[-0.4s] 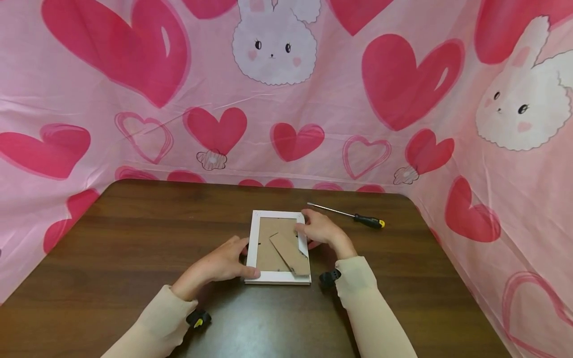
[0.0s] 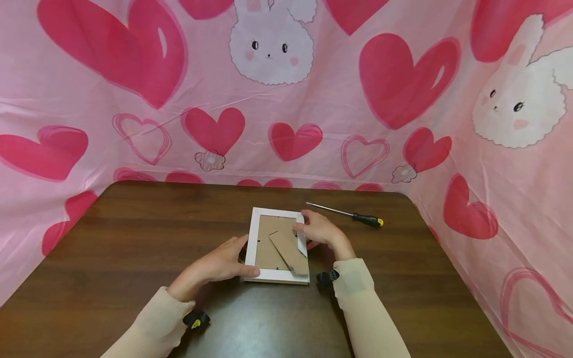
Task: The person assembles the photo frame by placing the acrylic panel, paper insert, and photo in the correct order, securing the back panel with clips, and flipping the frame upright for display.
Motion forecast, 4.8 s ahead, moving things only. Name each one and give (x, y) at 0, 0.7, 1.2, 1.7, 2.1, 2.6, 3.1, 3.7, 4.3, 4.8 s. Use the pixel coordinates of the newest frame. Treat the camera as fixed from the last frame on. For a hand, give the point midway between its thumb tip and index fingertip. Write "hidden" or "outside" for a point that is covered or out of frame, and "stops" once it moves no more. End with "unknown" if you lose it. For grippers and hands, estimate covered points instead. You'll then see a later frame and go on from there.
white and beige photo frame: (277, 246) (273, 240) (273, 237) (269, 233) (263, 228) (256, 223) (260, 222) (268, 222) (276, 225) (276, 232)
left hand: (256, 258) (254, 249) (253, 241) (251, 234) (249, 227) (250, 223) (263, 230) (273, 236) (281, 245) (286, 258)
right hand: (297, 220) (295, 219) (295, 217) (296, 211) (296, 204) (298, 200) (299, 198) (299, 196) (300, 194) (295, 202)

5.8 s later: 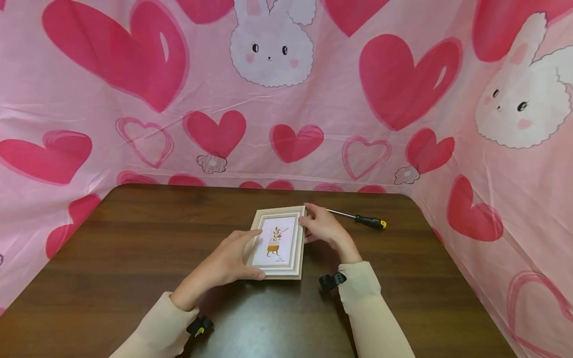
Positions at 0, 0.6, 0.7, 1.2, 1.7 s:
right hand: (301, 213) (299, 222) (299, 223) stops

